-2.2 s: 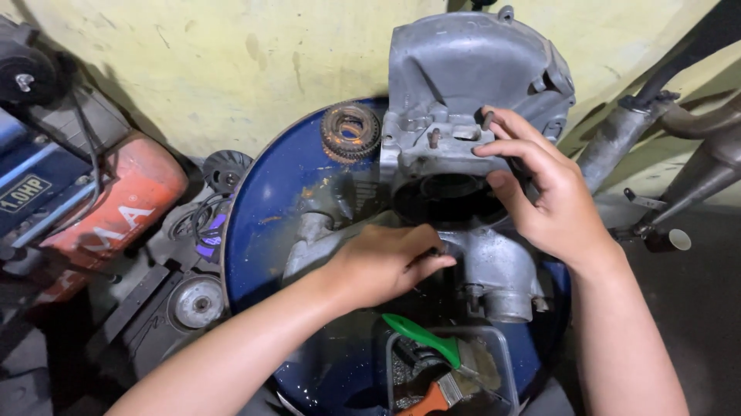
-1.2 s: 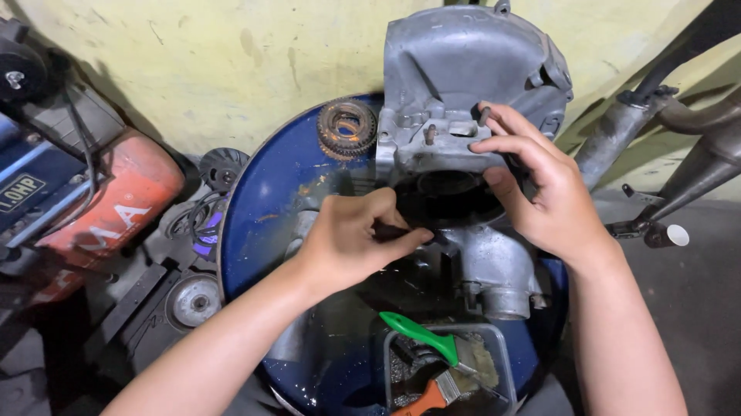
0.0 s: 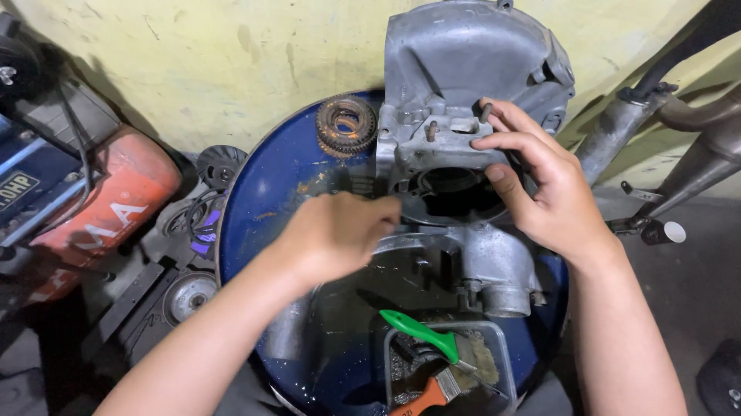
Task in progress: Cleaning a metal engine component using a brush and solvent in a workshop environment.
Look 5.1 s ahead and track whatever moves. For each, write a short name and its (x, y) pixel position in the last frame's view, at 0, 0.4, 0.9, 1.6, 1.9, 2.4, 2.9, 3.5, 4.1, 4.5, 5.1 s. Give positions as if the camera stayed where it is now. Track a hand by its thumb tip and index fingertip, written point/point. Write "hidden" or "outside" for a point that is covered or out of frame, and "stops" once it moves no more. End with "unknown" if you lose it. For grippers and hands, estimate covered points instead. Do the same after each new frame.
small black wire brush: (399, 229) (400, 229) (426, 233) (411, 230) (404, 228) (398, 228) (402, 229) (421, 230) (408, 224) (414, 231) (442, 242)
left hand: (385, 219)/(389, 235) (381, 223)/(374, 234) (355, 248)/(403, 234) (360, 232)/(397, 236) (349, 230)/(393, 226) (352, 235)/(382, 231) (395, 231)/(388, 222) (399, 225)/(389, 236) (395, 221)/(382, 225) (400, 230)/(397, 233) (422, 228)/(411, 246)

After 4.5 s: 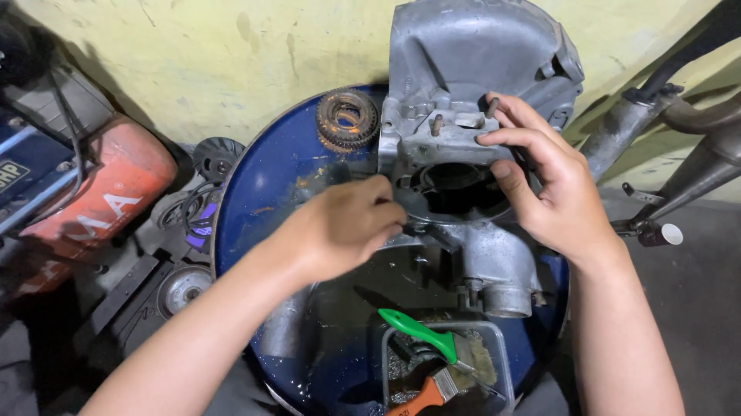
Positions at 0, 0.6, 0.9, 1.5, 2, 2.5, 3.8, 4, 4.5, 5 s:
small black wire brush: (415, 230) (443, 242) (440, 238) (448, 246) (450, 253) (421, 240) (386, 246) (374, 247) (383, 245) (399, 246)
left hand: (401, 229)/(397, 231) (424, 227)/(411, 245) (408, 215)/(400, 244) (428, 234)/(420, 248) (424, 244)/(414, 269) (395, 231)/(399, 248) (365, 286)/(384, 268) (355, 290)/(376, 276) (363, 281)/(381, 266) (374, 279)/(388, 270)

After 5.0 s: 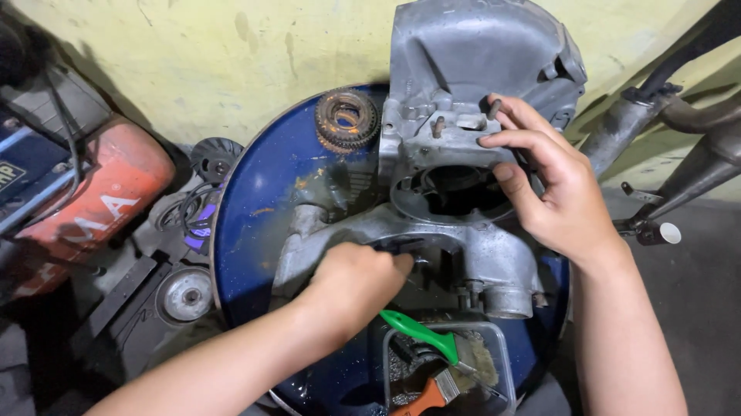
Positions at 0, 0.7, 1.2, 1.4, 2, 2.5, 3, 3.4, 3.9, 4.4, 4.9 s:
small black wire brush: (399, 246) (397, 246) (397, 248) (389, 249) (391, 246) (393, 246) (400, 241) (403, 232) (409, 221) (445, 243) (450, 252)
left hand: (374, 280)/(389, 270) (381, 282)/(392, 278) (380, 281)/(389, 281) (376, 285)/(389, 283) (370, 281)/(388, 268) (362, 285)/(391, 266) (369, 253)/(379, 267) (369, 242)/(398, 245) (369, 234)/(412, 226) (414, 243)/(420, 237) (429, 255)/(451, 253)

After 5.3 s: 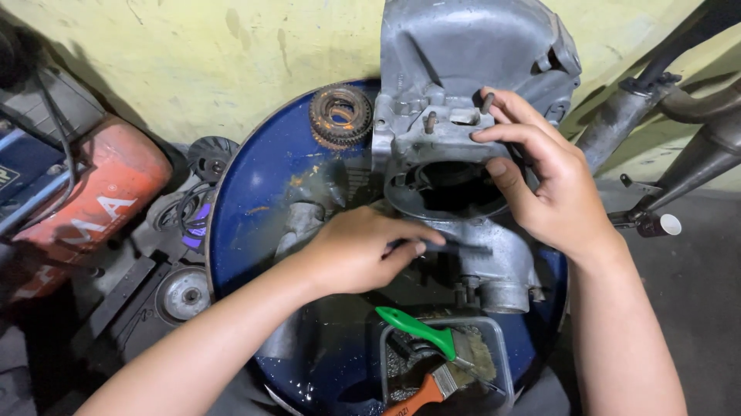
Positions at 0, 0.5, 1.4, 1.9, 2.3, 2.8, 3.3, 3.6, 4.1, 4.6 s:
small black wire brush: (448, 247) (454, 255) (458, 258) (404, 234) (391, 220) (369, 213) (343, 201) (365, 204) (371, 213) (386, 221)
left hand: (416, 244)/(439, 243) (425, 252)/(446, 249) (424, 256)/(450, 254) (383, 235)/(360, 264) (377, 226)/(378, 230) (371, 224)/(354, 205) (330, 193)/(320, 190) (362, 199)/(332, 199) (349, 204)/(337, 205) (350, 221)/(335, 235)

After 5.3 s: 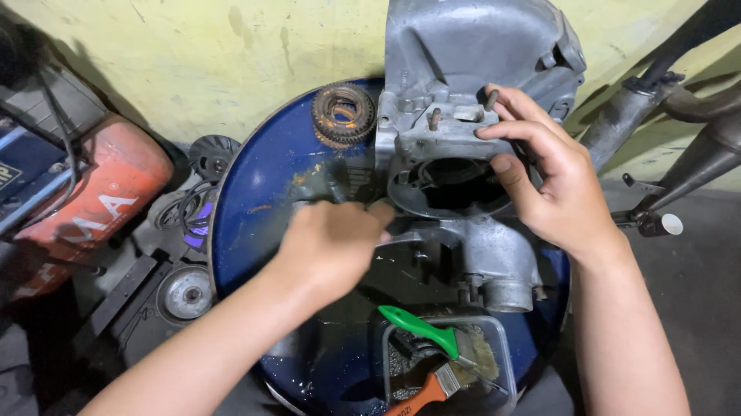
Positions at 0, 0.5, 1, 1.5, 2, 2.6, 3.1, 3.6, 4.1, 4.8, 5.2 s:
small black wire brush: (408, 226) (403, 221) (409, 225) (410, 222) (418, 228) (424, 227) (397, 223) (384, 213) (407, 226) (399, 218) (389, 220)
left hand: (355, 246)/(376, 230) (372, 235)/(377, 223) (363, 238)/(370, 244) (391, 202)/(391, 203) (367, 247)/(384, 241) (405, 236)/(395, 228) (372, 233)/(367, 235) (365, 218)/(340, 226) (377, 237)/(367, 248) (383, 223)/(362, 233) (369, 227)/(352, 231)

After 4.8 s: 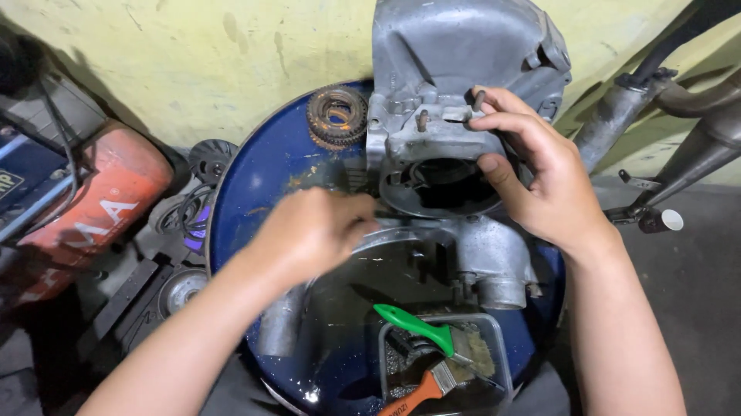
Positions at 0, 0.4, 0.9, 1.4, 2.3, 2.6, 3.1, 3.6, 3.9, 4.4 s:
small black wire brush: (391, 217) (381, 219) (384, 218) (420, 230) (422, 231) (407, 227) (401, 228) (417, 226) (377, 221) (369, 212)
left hand: (376, 222)/(355, 233) (362, 226)/(345, 230) (367, 220)/(348, 231) (396, 241)/(384, 237) (398, 245)/(387, 240) (387, 239)/(369, 239) (380, 240)/(363, 240) (357, 243)/(383, 238) (348, 228)/(330, 218) (360, 218)/(333, 221)

